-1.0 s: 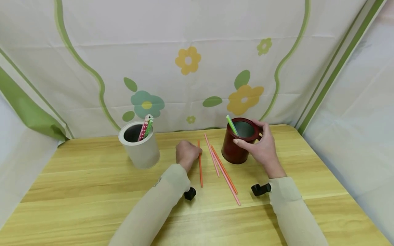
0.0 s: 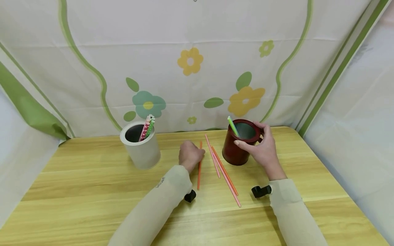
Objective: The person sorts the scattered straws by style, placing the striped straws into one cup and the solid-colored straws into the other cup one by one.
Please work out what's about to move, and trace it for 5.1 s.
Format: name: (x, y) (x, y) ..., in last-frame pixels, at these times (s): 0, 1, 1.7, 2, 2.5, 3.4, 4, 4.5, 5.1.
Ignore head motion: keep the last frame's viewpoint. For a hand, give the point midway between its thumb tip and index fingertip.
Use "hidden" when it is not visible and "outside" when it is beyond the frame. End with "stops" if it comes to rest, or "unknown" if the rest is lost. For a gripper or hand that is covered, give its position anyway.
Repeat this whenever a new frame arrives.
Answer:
orange straw: (199, 166) (199, 161) (199, 159) (199, 157) (199, 155) (208, 146) (209, 128) (207, 120) (219, 123)
left hand: (201, 155) (197, 148) (193, 146) (193, 145) (193, 145) (204, 134) (201, 120) (199, 113) (212, 117)

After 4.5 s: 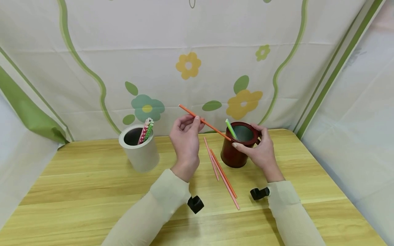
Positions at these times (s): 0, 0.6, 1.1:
orange straw: (205, 123) (217, 126) hidden
left hand: (197, 116) (210, 119) unknown

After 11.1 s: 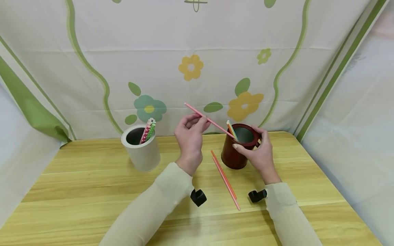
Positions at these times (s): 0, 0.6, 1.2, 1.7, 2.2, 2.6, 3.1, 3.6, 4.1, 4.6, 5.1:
pink straw: (211, 121) (220, 127) (227, 129) (230, 131) (230, 131) (231, 131) (235, 132) stops
left hand: (205, 115) (216, 121) (226, 125) (228, 127) (229, 127) (229, 127) (229, 127) (223, 134) (217, 157) (218, 165) (219, 166)

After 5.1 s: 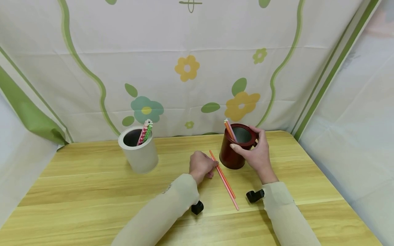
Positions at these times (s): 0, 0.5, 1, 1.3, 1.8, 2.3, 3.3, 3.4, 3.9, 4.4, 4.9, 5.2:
pink straw: (225, 183) (218, 186) (220, 184) (220, 184) (219, 186) (214, 181) (200, 158) (199, 154) (198, 130) (209, 123) (220, 129) (225, 132)
left hand: (217, 166) (216, 167) (215, 163) (214, 163) (212, 164) (204, 161) (188, 142) (187, 137) (182, 116) (195, 109) (210, 118) (216, 124)

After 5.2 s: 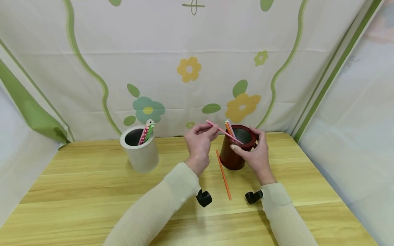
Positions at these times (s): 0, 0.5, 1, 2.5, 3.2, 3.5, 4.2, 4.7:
left hand: (217, 125) (225, 128) (227, 128) (217, 148) (220, 160) (219, 160) stops

